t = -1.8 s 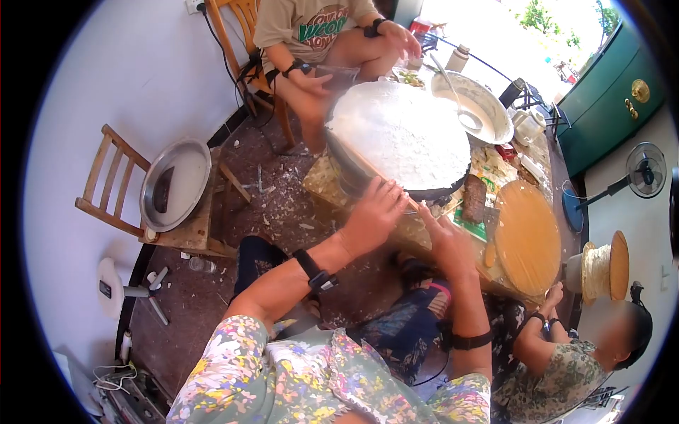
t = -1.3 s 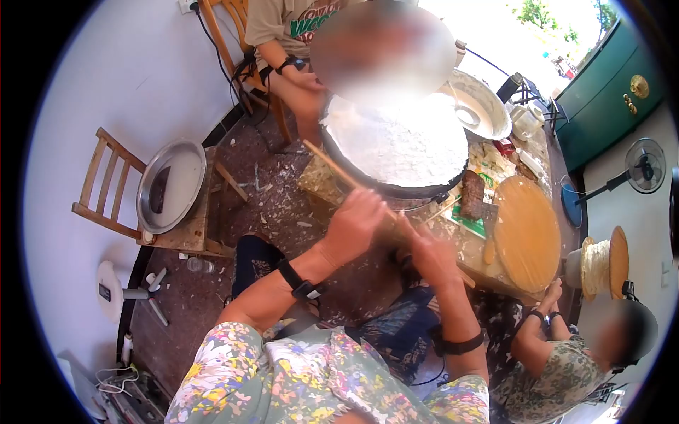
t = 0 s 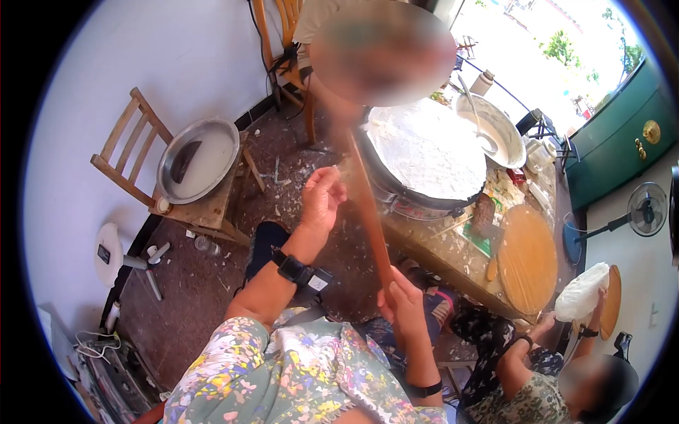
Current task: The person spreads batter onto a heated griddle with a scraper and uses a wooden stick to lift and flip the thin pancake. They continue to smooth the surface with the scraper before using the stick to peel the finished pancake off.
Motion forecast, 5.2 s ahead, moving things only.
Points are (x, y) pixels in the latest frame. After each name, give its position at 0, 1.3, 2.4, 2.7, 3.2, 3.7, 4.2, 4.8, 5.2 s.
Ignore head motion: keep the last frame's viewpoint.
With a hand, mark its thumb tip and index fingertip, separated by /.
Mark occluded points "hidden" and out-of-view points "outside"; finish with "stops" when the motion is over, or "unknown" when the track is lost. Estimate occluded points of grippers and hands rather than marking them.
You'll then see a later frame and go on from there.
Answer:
long wooden stick: (373, 228) (507, 268) (375, 234) (350, 249) (328, 210) (311, 192) (317, 195) (333, 228) (349, 245)
left hand: (331, 169)/(332, 171) (491, 217)/(497, 209) (292, 281)/(298, 273) (291, 297)/(297, 274) (285, 273)/(289, 247) (275, 258)/(277, 233) (267, 268)/(275, 250) (274, 289)/(296, 279) (283, 299)/(300, 287)
right hand: (391, 283)/(384, 265) (482, 318)/(485, 301) (384, 259)/(406, 235) (353, 252)/(366, 223) (332, 213)/(349, 184) (314, 194)/(326, 166) (336, 221)/(340, 209) (435, 245)/(427, 242) (425, 265)/(424, 255)

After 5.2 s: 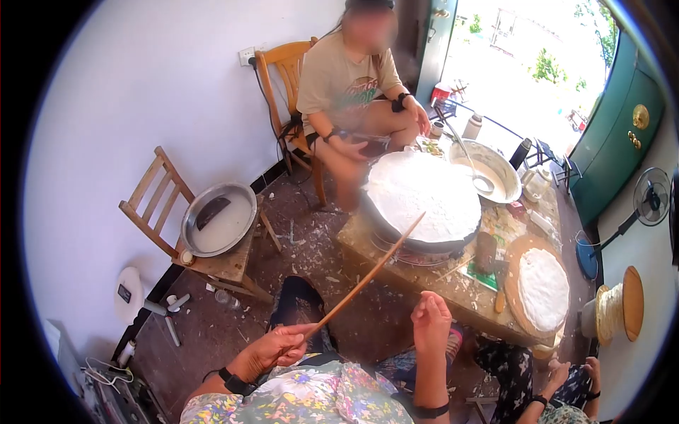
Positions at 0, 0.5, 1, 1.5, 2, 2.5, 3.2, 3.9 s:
long wooden stick: (359, 288) (365, 289) (376, 304) (375, 308) (363, 305) (359, 294) (348, 287) (377, 276)
left hand: (301, 336)/(317, 327) (304, 338)/(316, 327) (309, 346)/(321, 333) (306, 349)/(318, 336) (304, 347)/(314, 331) (304, 342)/(312, 326) (301, 339)/(310, 325) (316, 331)/(321, 312)
right hand: (428, 300)/(426, 291) (470, 297)/(460, 292) (424, 307)/(416, 301) (408, 312)/(400, 306) (429, 284)/(422, 279) (437, 178)/(439, 185) (512, 213)/(509, 206) (404, 305)/(415, 284)

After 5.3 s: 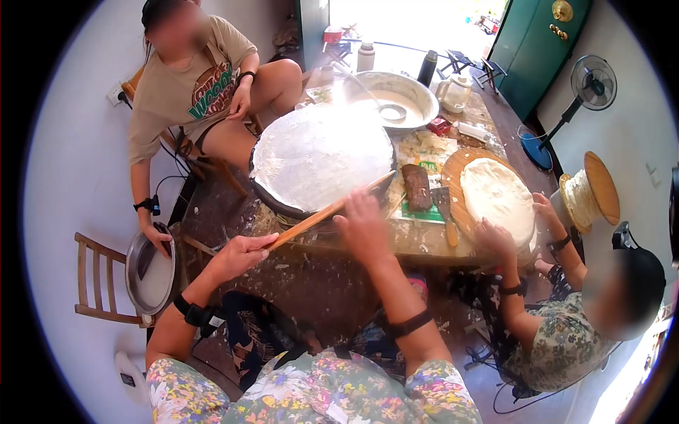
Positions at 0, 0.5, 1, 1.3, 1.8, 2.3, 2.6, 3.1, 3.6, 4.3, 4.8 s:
long wooden stick: (324, 214) (295, 242) (298, 244) (281, 252) (241, 258) (229, 242) (237, 242) (266, 277) (302, 265) (326, 284) (320, 294)
left hand: (265, 255)/(276, 233) (249, 305)/(248, 281) (251, 306)/(254, 280) (242, 319)/(241, 293) (228, 332)/(222, 310) (209, 302)/(210, 284) (208, 304)/(212, 285) (228, 336)/(228, 316) (263, 330)/(262, 306) (269, 357)/(269, 336) (268, 363)/(266, 343)
right hand: (335, 217)/(350, 195) (301, 253)/(314, 218) (307, 253)/(315, 223) (288, 259)/(294, 228) (248, 263)/(245, 231) (236, 238)/(239, 211) (242, 246)/(248, 219) (267, 281)/(279, 255) (309, 265)/(319, 240) (330, 339)/(323, 325) (334, 353)/(327, 342)

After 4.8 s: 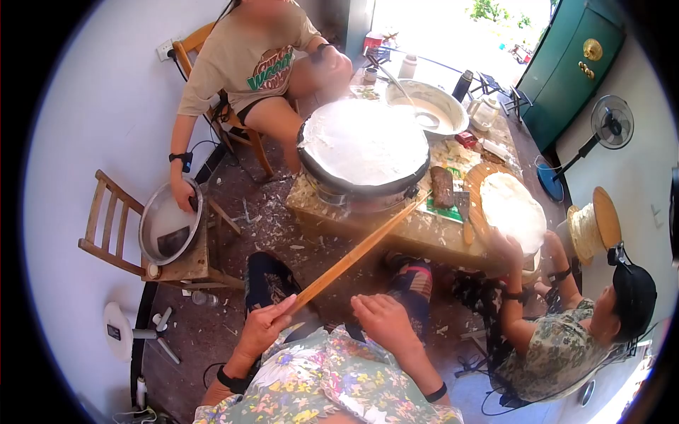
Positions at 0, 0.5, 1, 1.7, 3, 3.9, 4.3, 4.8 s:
long wooden stick: (355, 254) (355, 264) (324, 261) (334, 270) (338, 281) (335, 282) (331, 283) (309, 261)
left hand: (290, 318)/(294, 296) (286, 327)/(292, 305) (275, 322)/(276, 301) (277, 324)/(282, 303) (281, 325)/(289, 307) (277, 327)/(280, 310) (277, 329)/(275, 320) (268, 325)/(265, 301)
right hand: (359, 314)/(356, 300) (361, 322)/(360, 310) (359, 322)/(356, 310) (359, 323)/(359, 317) (357, 329)/(360, 325) (358, 331)/(359, 327) (357, 332)/(351, 323) (351, 299)/(348, 282)

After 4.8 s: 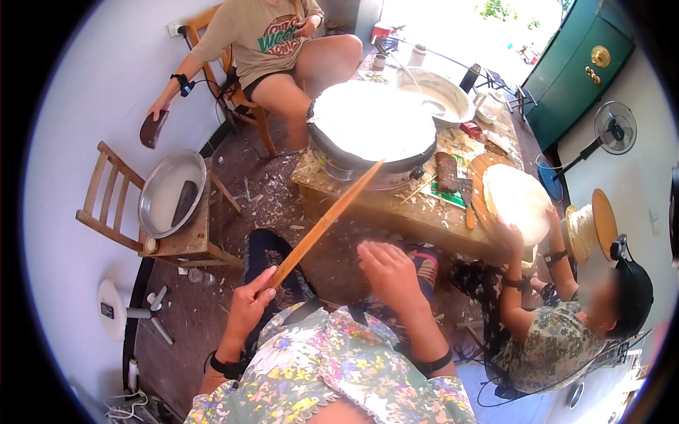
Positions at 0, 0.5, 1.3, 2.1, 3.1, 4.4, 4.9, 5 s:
long wooden stick: (320, 227) (287, 181) (315, 163) (346, 187) (319, 183) (351, 202) (355, 194) (351, 190)
left hand: (272, 294)/(271, 269) (253, 243)/(257, 224) (265, 206)/(271, 193) (294, 228)/(301, 213) (274, 244)/(278, 218) (307, 263)/(313, 240) (312, 251)/(317, 228) (312, 249)/(317, 226)
right hand: (364, 267)/(362, 247) (306, 182)/(305, 152) (325, 163)/(335, 145) (361, 185)/(370, 170) (337, 182)/(340, 162) (342, 168)/(353, 148) (339, 158)/(353, 137) (335, 156)/(347, 135)

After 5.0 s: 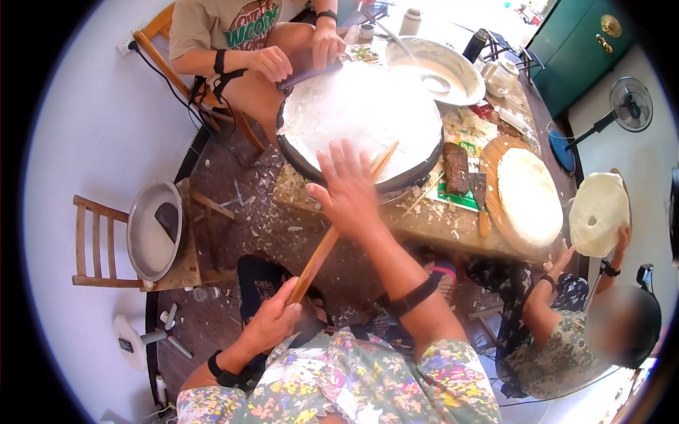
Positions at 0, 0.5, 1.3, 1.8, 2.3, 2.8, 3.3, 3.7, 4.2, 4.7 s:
long wooden stick: (335, 230) (303, 212) (256, 218) (304, 222) (330, 253) (331, 210) (337, 230) (331, 237) (311, 216) (303, 232)
left hand: (297, 308)/(300, 275) (282, 294)/(283, 266) (253, 299)/(253, 273) (250, 291)/(255, 262) (277, 319)/(279, 290) (283, 287)/(283, 253) (292, 301)/(296, 269) (278, 311)/(279, 285) (263, 282)/(259, 256) (265, 310)/(265, 294)
right hand: (309, 187)/(323, 150) (269, 178)/(279, 144) (223, 197)/(225, 163) (279, 199)/(290, 156) (296, 230)/(305, 182) (304, 176)/(314, 138) (314, 196)/(328, 152) (294, 213)/(305, 163) (289, 185)/(300, 143) (261, 208)/(262, 164)

